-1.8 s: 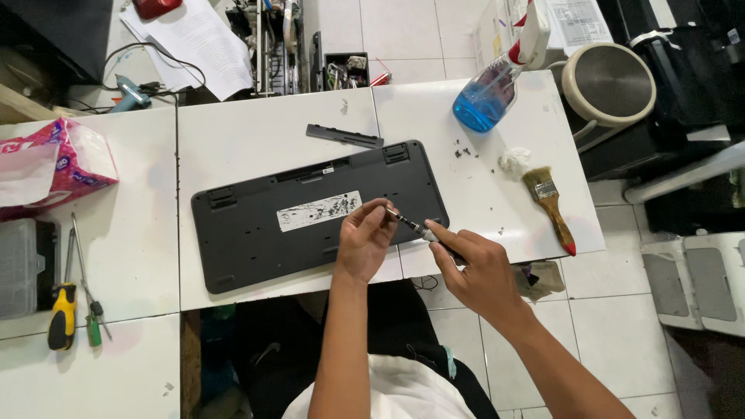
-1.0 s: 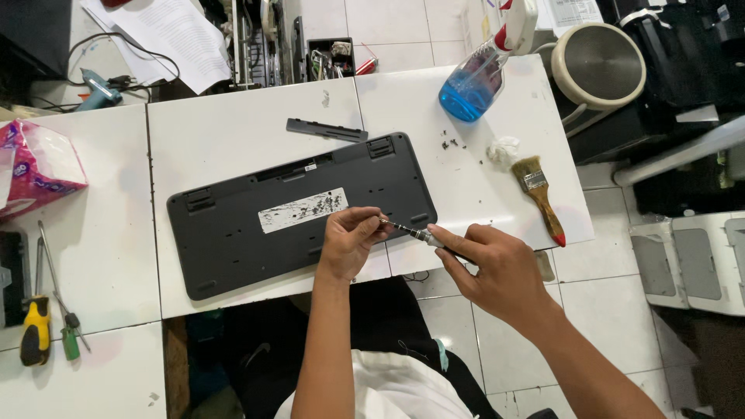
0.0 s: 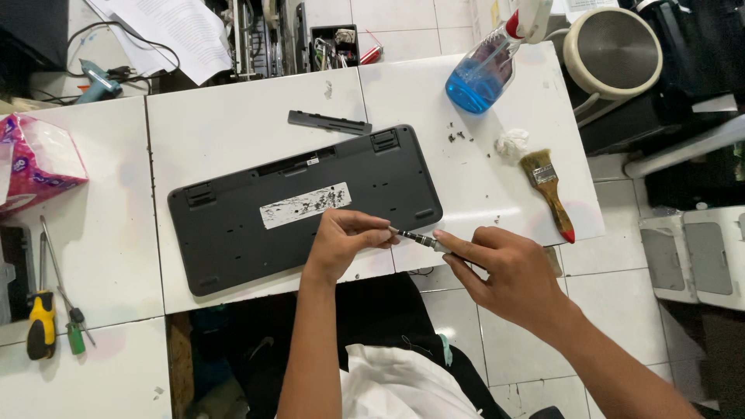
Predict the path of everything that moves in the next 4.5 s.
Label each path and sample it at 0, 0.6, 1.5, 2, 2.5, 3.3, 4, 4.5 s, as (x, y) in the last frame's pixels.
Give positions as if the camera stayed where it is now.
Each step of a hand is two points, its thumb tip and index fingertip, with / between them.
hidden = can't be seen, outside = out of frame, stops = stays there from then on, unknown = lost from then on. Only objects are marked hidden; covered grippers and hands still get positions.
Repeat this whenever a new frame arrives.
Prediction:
black and silver precision screwdriver: (440, 246) (442, 248) (452, 260) (465, 209) (452, 169) (423, 163) stops
tiny screw: (389, 228) (388, 230) (402, 252) (413, 196) (415, 166) hidden hidden hidden
left hand: (389, 237)/(389, 222) (383, 235)/(383, 222) (400, 253)/(402, 247) (399, 192)/(403, 174) (409, 188)/(407, 168) (408, 187)/(407, 167) (408, 188)/(406, 168) (421, 170)/(421, 166)
right hand: (451, 254)/(437, 234) (455, 258)/(440, 236) (472, 271)/(444, 253) (471, 216)/(460, 200) (460, 175)/(452, 172) (440, 155)/(447, 164) (436, 155)/(440, 157) (423, 161)/(436, 152)

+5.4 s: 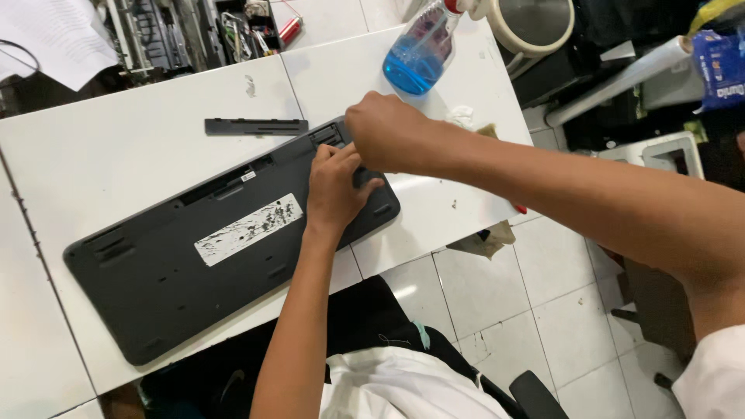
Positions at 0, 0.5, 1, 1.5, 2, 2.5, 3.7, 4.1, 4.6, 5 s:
left hand: (381, 184)/(369, 172) (369, 171)/(368, 174) (358, 175)/(360, 172) (346, 175)/(356, 158) (344, 177)/(352, 168) (344, 165)/(346, 181) (321, 163)/(327, 143) (300, 157)/(300, 129) (276, 148)/(294, 134) (275, 147)/(294, 133)
right hand: (372, 142)/(376, 145) (394, 155)/(405, 168) (388, 147)/(394, 160) (393, 144)/(393, 160) (389, 156)/(385, 166) (366, 160)/(369, 163) (387, 155)/(378, 166) (396, 157)/(388, 166) (403, 151)/(399, 163) (388, 156)/(413, 155)

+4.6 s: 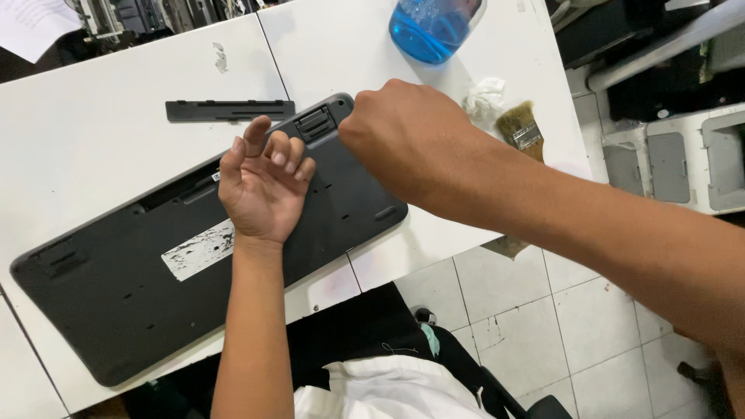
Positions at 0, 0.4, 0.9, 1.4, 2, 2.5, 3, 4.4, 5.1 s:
black and silver precision screwdriver: hidden (380, 152) (444, 150) (513, 148) (598, 225) (582, 230) (523, 254) (496, 301) (376, 195)
tiny screw: hidden hidden hidden hidden hidden (492, 173) (450, 246) (424, 315) (311, 196)
left hand: (242, 142)/(265, 123) (241, 140)/(267, 121) (258, 137)/(276, 115) (316, 142)/(324, 130) (452, 128)/(445, 136) (493, 179)/(488, 169) (448, 252)/(446, 245) (404, 321)/(418, 323) (294, 212)/(290, 187)
right hand: (408, 144)/(403, 161) (389, 150)/(421, 149) (398, 143)/(403, 158) (517, 119)/(514, 125) (632, 211)/(624, 213) (594, 239)/(595, 224) (534, 264)/(533, 245) (508, 307)/(497, 293) (387, 191)/(382, 185)

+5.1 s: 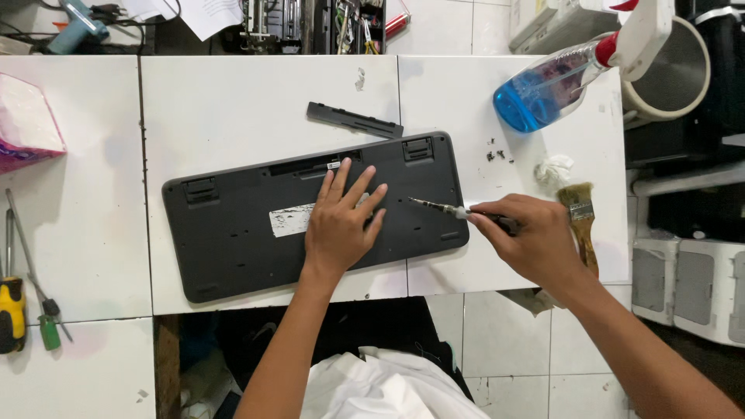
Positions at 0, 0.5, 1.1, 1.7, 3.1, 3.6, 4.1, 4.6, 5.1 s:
black and silver precision screwdriver: (463, 213) (439, 202) (402, 201) (412, 194) (411, 195) (412, 189) (508, 209) (588, 267) (572, 272)
left hand: (383, 209)/(386, 189) (382, 208)/(385, 188) (381, 209)/(383, 188) (380, 206)/(384, 183) (365, 206)/(379, 186) (364, 202)/(378, 185) (363, 199)/(375, 182) (476, 165)/(475, 147) (471, 157)/(474, 151)
right hand: (474, 212)/(470, 207) (448, 206)/(446, 200) (414, 189)/(427, 204) (413, 196)/(412, 190) (423, 192)/(410, 185) (430, 178)/(431, 178) (513, 201)/(512, 236) (593, 279)/(590, 269) (579, 285)/(573, 274)

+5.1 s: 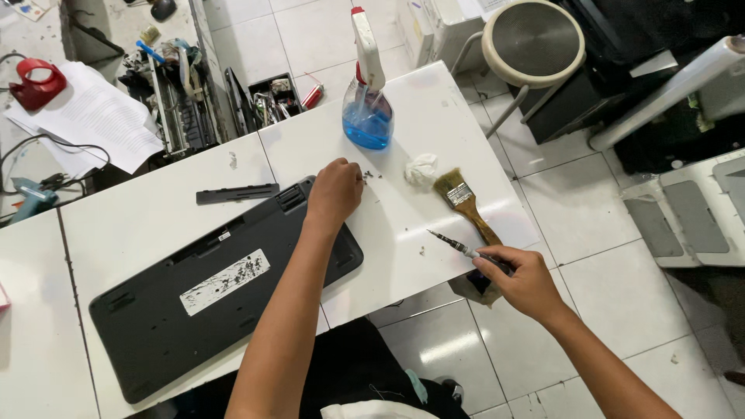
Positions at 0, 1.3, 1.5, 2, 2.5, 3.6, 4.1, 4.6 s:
black and silver precision screwdriver: (470, 253) (465, 255) (469, 254) (426, 315) (364, 415) outside outside (297, 393)
tiny screw: hidden hidden hidden (369, 307) (305, 412) outside outside (243, 371)
left hand: (356, 184)/(358, 178) (361, 184)/(355, 183) (378, 180)/(376, 178) (363, 310)/(362, 302) outside/(299, 406) outside outside (239, 407)/(249, 377)
right hand: (479, 262)/(473, 254) (473, 266)/(471, 259) (478, 265)/(474, 260) (436, 329)/(425, 306) outside/(360, 404) outside outside/(342, 418) (303, 407)/(296, 384)

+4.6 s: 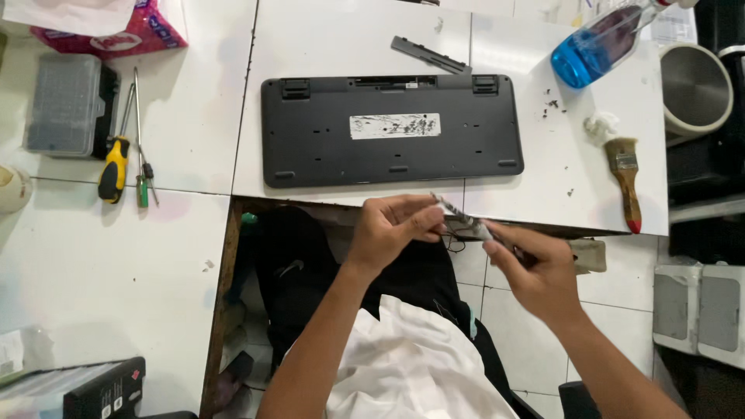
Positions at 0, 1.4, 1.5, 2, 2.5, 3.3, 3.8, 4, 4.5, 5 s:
black and silver precision screwdriver: (482, 232) (435, 115) (432, 108) (432, 106) (431, 111) (445, 98) (431, 102) (426, 103) (634, 137) (633, 206)
left hand: (440, 214)/(439, 202) (404, 144)/(413, 131) (406, 144)/(413, 133) (403, 144)/(411, 131) (421, 132)/(416, 111) (422, 130)/(426, 95) (418, 134)/(421, 102) (416, 127)/(422, 98) (422, 137)/(427, 130) (534, 134)/(533, 125)
right hand: (483, 245)/(484, 225) (441, 96)/(442, 101) (442, 83)/(445, 89) (440, 93)/(447, 93) (437, 96)/(442, 99) (467, 73)/(472, 76) (429, 100)/(437, 94) (431, 89)/(449, 90) (663, 141)/(645, 140) (655, 216)/(640, 209)

